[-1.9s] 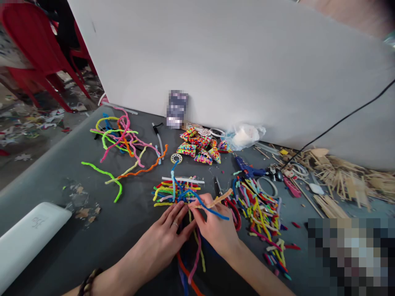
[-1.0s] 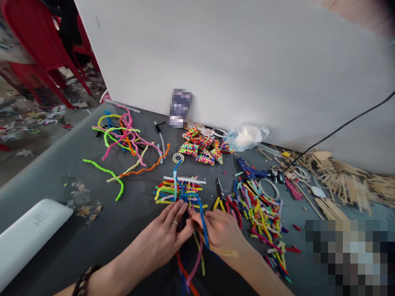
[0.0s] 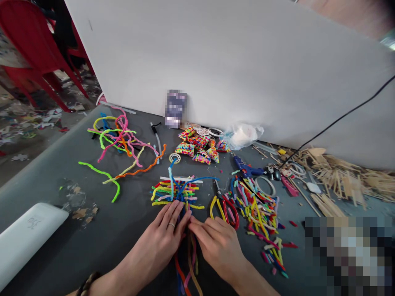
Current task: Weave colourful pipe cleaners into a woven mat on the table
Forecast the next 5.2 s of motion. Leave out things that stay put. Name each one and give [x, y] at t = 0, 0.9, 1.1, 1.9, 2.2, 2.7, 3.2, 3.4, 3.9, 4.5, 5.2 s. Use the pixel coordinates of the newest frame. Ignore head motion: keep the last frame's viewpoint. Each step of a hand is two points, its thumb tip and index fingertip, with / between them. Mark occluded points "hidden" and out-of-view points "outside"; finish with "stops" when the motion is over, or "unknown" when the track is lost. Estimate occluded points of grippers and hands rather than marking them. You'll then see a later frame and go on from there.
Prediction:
left hand: [181, 235]/[191, 212] [181, 232]/[189, 210] [181, 232]/[189, 210] [181, 232]/[190, 210] [181, 233]/[188, 211] [177, 233]/[186, 215] [181, 232]/[187, 212] [183, 234]/[187, 213] [182, 232]/[188, 215] [169, 225]/[177, 211] [172, 230]/[178, 210]
right hand: [199, 229]/[189, 227] [180, 188]/[177, 187] [180, 180]/[183, 192] [188, 194]/[189, 194] [184, 197]/[184, 193] [190, 202]/[187, 201] [187, 201]/[185, 205] [185, 209]/[182, 212] [190, 215]/[182, 214] [183, 206]/[184, 187] [181, 205]/[177, 209]

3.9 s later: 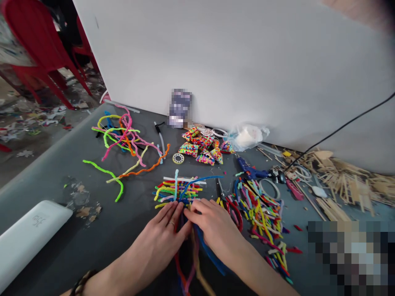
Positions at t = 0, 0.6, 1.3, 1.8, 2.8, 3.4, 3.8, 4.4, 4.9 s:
left hand: [185, 234]/[191, 217] [172, 226]/[180, 212] [175, 231]/[181, 211] [174, 229]/[176, 209] [163, 222]/[174, 207] [168, 224]/[174, 208] [165, 227]/[174, 203] [161, 214]/[173, 203] [170, 212]/[176, 203]
right hand: [193, 216]/[185, 215] [186, 206]/[187, 187] [184, 206]/[180, 210] [184, 209]/[181, 215] [182, 205]/[176, 197] [180, 199]/[177, 202] [180, 200]/[178, 204] [179, 210]/[178, 215] [189, 222]/[176, 211]

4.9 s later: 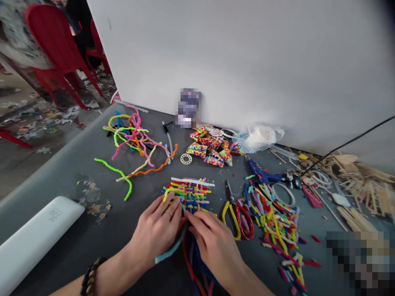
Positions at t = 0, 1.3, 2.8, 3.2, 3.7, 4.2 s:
left hand: [177, 215]/[183, 205] [184, 231]/[204, 220] [193, 234]/[203, 218] [191, 233]/[203, 219] [192, 234]/[201, 222] [186, 232]/[200, 221]
right hand: [196, 226]/[183, 214] [227, 233]/[211, 225] [211, 225]/[205, 216] [208, 211]/[206, 209] [204, 202]/[203, 203] [204, 207]/[203, 208]

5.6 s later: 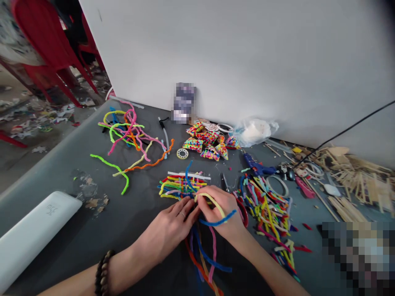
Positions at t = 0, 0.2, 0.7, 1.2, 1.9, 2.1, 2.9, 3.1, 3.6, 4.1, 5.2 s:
left hand: [184, 220]/[199, 207] [184, 221]/[198, 206] [184, 222]/[198, 207] [182, 220]/[192, 211] [183, 219]/[193, 210] [180, 217]/[193, 208] [183, 221]/[194, 206] [181, 220]/[193, 207] [180, 220]/[193, 206] [177, 219]/[187, 211] [181, 213]/[186, 212]
right hand: [202, 195]/[198, 198] [200, 190]/[201, 195] [199, 197]/[197, 191] [196, 204]/[196, 203] [199, 232]/[191, 223] [198, 234]/[192, 226] [194, 187]/[194, 192] [193, 184]/[193, 187] [193, 195]/[192, 195] [190, 204]/[189, 203] [190, 193]/[191, 195]

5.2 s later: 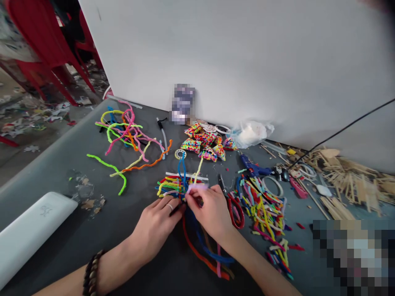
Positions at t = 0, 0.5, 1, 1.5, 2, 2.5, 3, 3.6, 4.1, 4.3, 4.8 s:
left hand: [179, 213]/[183, 212] [177, 215]/[182, 213] [168, 205]/[180, 201] [174, 208]/[180, 202] [172, 208]/[179, 201] [168, 204]/[178, 201] [168, 204]/[176, 197] [174, 224]/[192, 213] [175, 220]/[191, 209] [173, 222]/[191, 212] [180, 230]/[199, 218]
right hand: [188, 194]/[189, 196] [186, 195]/[187, 191] [182, 207]/[181, 207] [188, 223]/[185, 221] [184, 214]/[180, 210] [182, 188]/[183, 187] [181, 197]/[182, 199] [200, 235]/[190, 217] [203, 237]/[196, 212] [198, 238]/[193, 215] [193, 254]/[189, 238]

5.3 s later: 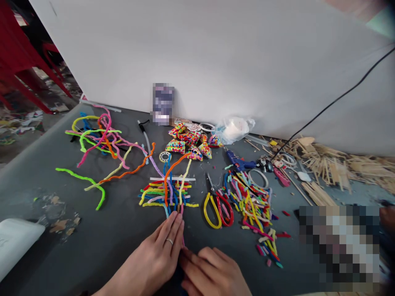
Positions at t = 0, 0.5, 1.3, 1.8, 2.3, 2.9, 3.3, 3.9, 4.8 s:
short blue pipe cleaner: hidden hidden [227, 172] [253, 167] [168, 216] [168, 217] [171, 206] [167, 208] [168, 208]
left hand: [174, 250]/[184, 227] [187, 252]/[187, 225] [187, 251]/[187, 224] [186, 250]/[187, 223] [181, 250]/[184, 227] [182, 252]/[184, 230] [185, 252]/[185, 226] [184, 254]/[185, 227] [180, 253]/[186, 226]
right hand: [186, 275]/[178, 263] [263, 196]/[259, 198] [231, 182]/[231, 186] [251, 169]/[250, 171] [176, 207]/[170, 209] [178, 219]/[171, 217] [191, 208]/[178, 205] [189, 209]/[175, 203] [192, 219]/[184, 227]

